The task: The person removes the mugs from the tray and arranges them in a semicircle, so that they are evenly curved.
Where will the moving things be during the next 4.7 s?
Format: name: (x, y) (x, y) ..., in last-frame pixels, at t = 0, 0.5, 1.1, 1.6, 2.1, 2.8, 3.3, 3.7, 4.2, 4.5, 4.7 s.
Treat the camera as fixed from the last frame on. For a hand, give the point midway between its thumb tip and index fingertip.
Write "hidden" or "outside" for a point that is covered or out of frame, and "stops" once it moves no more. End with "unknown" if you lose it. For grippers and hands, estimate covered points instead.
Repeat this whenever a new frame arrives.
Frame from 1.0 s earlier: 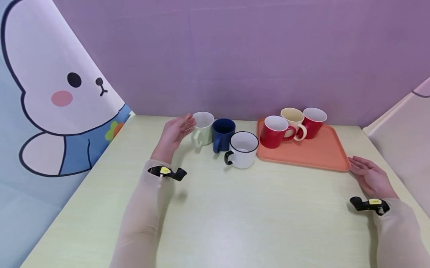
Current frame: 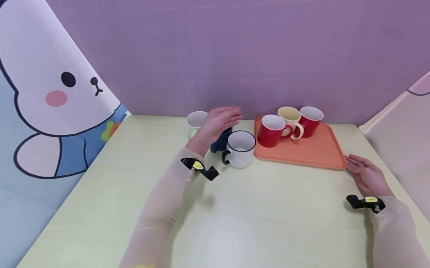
red mug with white interior: (310, 121) (310, 121) (310, 121) (310, 121) (310, 121) (310, 121) (312, 120) (312, 123) (313, 128) (314, 133) (315, 135)
left hand: (237, 109) (267, 114) (291, 121) (302, 123) (311, 122) (315, 122) (322, 121) (320, 127) (316, 134) (314, 139) (315, 141)

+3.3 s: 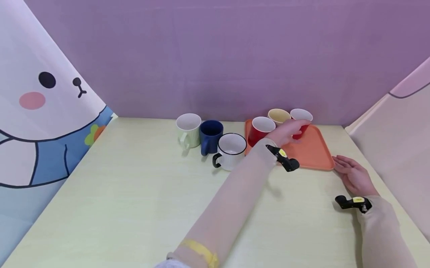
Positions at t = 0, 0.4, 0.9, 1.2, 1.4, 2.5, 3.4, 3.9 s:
red mug with white interior: (300, 122) (301, 124) (301, 130) (302, 134) (304, 137) (306, 139) (283, 115) hidden
left hand: (310, 123) (308, 129) (305, 136) (303, 140) (303, 142) (302, 142) (279, 121) unknown

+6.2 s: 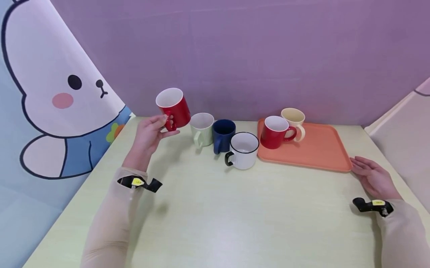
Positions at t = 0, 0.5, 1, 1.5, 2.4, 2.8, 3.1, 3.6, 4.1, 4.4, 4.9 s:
red mug with white interior: (173, 109) (168, 123) (171, 133) (176, 138) (182, 137) stops
left hand: (169, 115) (163, 127) (166, 138) (170, 144) (173, 143) (173, 143) (173, 143) (171, 141) (160, 127) (164, 123) (191, 124)

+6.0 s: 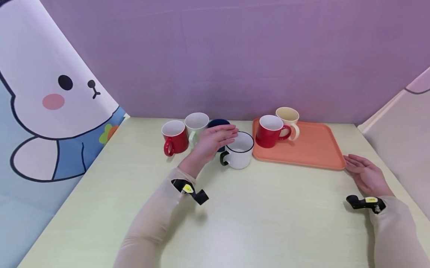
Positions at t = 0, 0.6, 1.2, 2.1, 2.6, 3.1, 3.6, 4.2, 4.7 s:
cream yellow mug: (287, 121) (287, 121) (287, 121) (287, 121) (287, 120) (290, 121) (296, 129) (299, 137) (304, 143)
left hand: (232, 129) (260, 132) (282, 137) (295, 135) (299, 132) (297, 132) (295, 136) (297, 145) (299, 151)

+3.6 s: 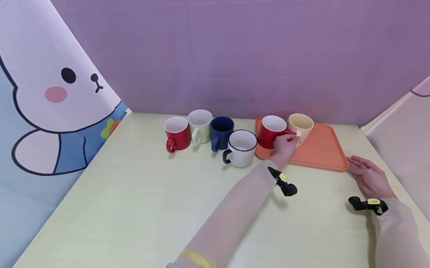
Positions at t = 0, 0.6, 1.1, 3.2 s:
cream yellow mug: (300, 129) (303, 137) (308, 144) (258, 129)
left hand: (298, 137) (300, 145) (302, 151) (246, 139)

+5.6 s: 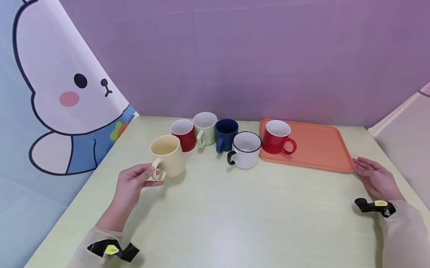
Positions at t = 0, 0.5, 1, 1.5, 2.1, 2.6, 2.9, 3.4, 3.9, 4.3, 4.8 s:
cream yellow mug: (168, 156) (158, 158) (159, 154) (163, 151) (168, 150) stops
left hand: (156, 166) (147, 166) (151, 160) (155, 159) (162, 160) (162, 160) (160, 158) (150, 147) (154, 134) (170, 129) (202, 133)

